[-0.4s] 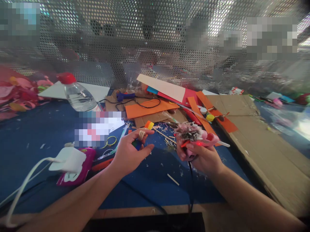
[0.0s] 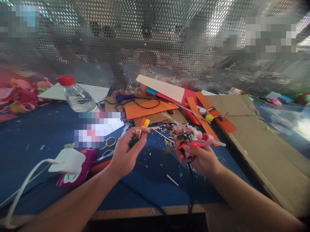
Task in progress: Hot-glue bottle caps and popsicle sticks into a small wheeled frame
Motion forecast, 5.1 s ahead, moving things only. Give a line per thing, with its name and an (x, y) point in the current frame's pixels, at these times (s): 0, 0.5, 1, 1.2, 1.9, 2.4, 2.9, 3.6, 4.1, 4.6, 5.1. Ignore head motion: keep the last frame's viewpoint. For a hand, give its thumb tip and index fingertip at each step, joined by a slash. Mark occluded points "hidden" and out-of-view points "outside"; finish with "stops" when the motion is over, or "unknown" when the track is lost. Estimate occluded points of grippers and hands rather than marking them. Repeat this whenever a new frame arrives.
pink hot glue gun: (192, 139) (184, 141) (187, 138) (188, 138) (193, 143) stops
stick frame with bottle-cap wheels: (140, 132) (148, 135) stops
left hand: (146, 136)/(149, 133) (148, 138)/(153, 143) (149, 138)/(151, 142) (153, 143)/(155, 145) (154, 147)/(157, 150) (153, 146)/(156, 148) stops
right hand: (183, 145)/(178, 147) (179, 151)/(175, 155) (180, 150)/(177, 152) (188, 146)/(178, 147) (194, 151)/(190, 160) (194, 153)/(185, 156) (193, 155)/(185, 156) stops

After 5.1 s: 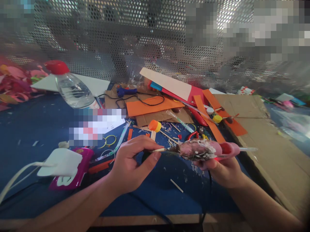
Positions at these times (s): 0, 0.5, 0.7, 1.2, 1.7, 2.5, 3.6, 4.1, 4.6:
pink hot glue gun: (207, 151) (207, 151) (208, 150) (208, 151) (209, 151) (209, 151) (209, 151) (209, 150) (220, 147)
left hand: (159, 152)/(164, 152) (158, 151)/(164, 151) (158, 151)/(163, 151) (157, 151)/(163, 150) (157, 151)/(163, 151) (158, 151)/(163, 151) (158, 151)/(164, 152) (157, 149)/(163, 150) (158, 144)/(160, 146)
right hand: (207, 165)/(192, 164) (207, 165)/(194, 165) (207, 164)/(192, 164) (208, 165)/(193, 164) (207, 166)/(189, 157) (207, 167)/(186, 153) (207, 168)/(188, 156) (207, 163)/(195, 162) (204, 161)/(189, 147)

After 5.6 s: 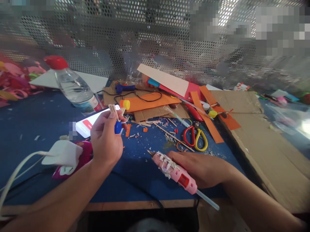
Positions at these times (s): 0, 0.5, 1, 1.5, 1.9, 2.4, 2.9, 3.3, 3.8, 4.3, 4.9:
pink hot glue gun: (174, 171) (195, 158) (223, 140) (220, 145) (218, 144) (218, 146) (218, 147) (217, 147) (212, 147) (211, 145) (210, 145)
stick frame with bottle-cap wheels: (119, 116) (120, 116) (155, 143) (163, 152) (163, 154) (162, 153) stops
short wooden stick: hidden hidden (181, 147) (176, 153) (175, 154) (173, 151) stops
left hand: (117, 109)/(118, 115) (118, 111)/(121, 118) (158, 147)/(159, 144) (166, 154)/(165, 158) stops

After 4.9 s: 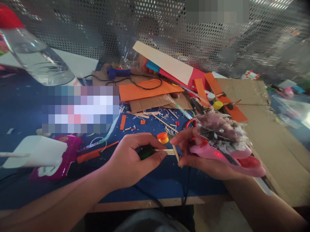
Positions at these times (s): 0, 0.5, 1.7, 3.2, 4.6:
pink hot glue gun: (225, 143) (226, 144) (225, 142) (206, 127) (224, 146)
stick frame with bottle-cap wheels: (159, 150) (159, 149) (160, 150) (154, 143) (147, 167)
short wooden stick: (176, 153) (176, 153) (176, 153) (146, 123) (176, 153)
left hand: (164, 152)/(164, 155) (165, 151)/(164, 154) (165, 151)/(163, 154) (148, 126)/(151, 132) (166, 157)/(160, 159)
right hand: (174, 163)/(174, 145) (174, 164)/(173, 145) (174, 162)/(173, 145) (183, 151)/(172, 134) (187, 184)/(174, 128)

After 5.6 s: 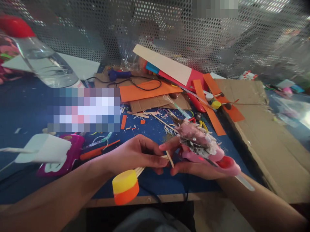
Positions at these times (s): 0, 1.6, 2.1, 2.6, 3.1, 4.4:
pink hot glue gun: (203, 147) hidden (200, 147) (200, 147) (201, 146) (204, 134)
stick frame with bottle-cap wheels: (139, 171) (138, 174) (138, 174) (139, 173) (139, 174) (146, 164)
short wooden stick: (170, 159) (169, 162) (169, 162) (169, 162) (169, 161) (168, 141)
left hand: (172, 164)/(170, 169) (170, 170)/(167, 174) (171, 169)/(167, 175) (172, 169)/(166, 174) (172, 167)/(167, 173) (167, 145)/(166, 164)

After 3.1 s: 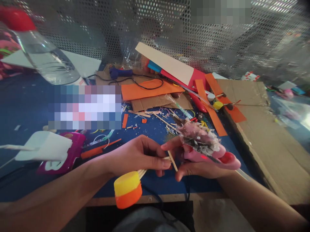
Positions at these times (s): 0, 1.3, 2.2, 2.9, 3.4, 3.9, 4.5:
pink hot glue gun: (205, 146) (208, 134) (201, 142) (209, 124) (184, 128) (208, 140) (210, 140)
stick frame with bottle-cap wheels: (141, 173) (149, 163) (148, 172) (143, 162) (165, 180) (165, 180) (167, 178)
short wooden stick: (172, 160) (172, 140) (173, 154) (183, 140) (173, 136) (164, 134) (164, 134)
left hand: (175, 167)/(169, 173) (171, 144)/(168, 164) (173, 156)/(169, 173) (166, 146)/(161, 154) (170, 155)/(176, 165) (174, 159)/(167, 171) (174, 159)/(172, 164)
right hand: (174, 184)/(159, 140) (181, 148)/(185, 148) (175, 164)/(163, 141) (194, 144)/(194, 139) (166, 146)/(164, 132) (176, 160)/(175, 153) (175, 158)/(176, 145)

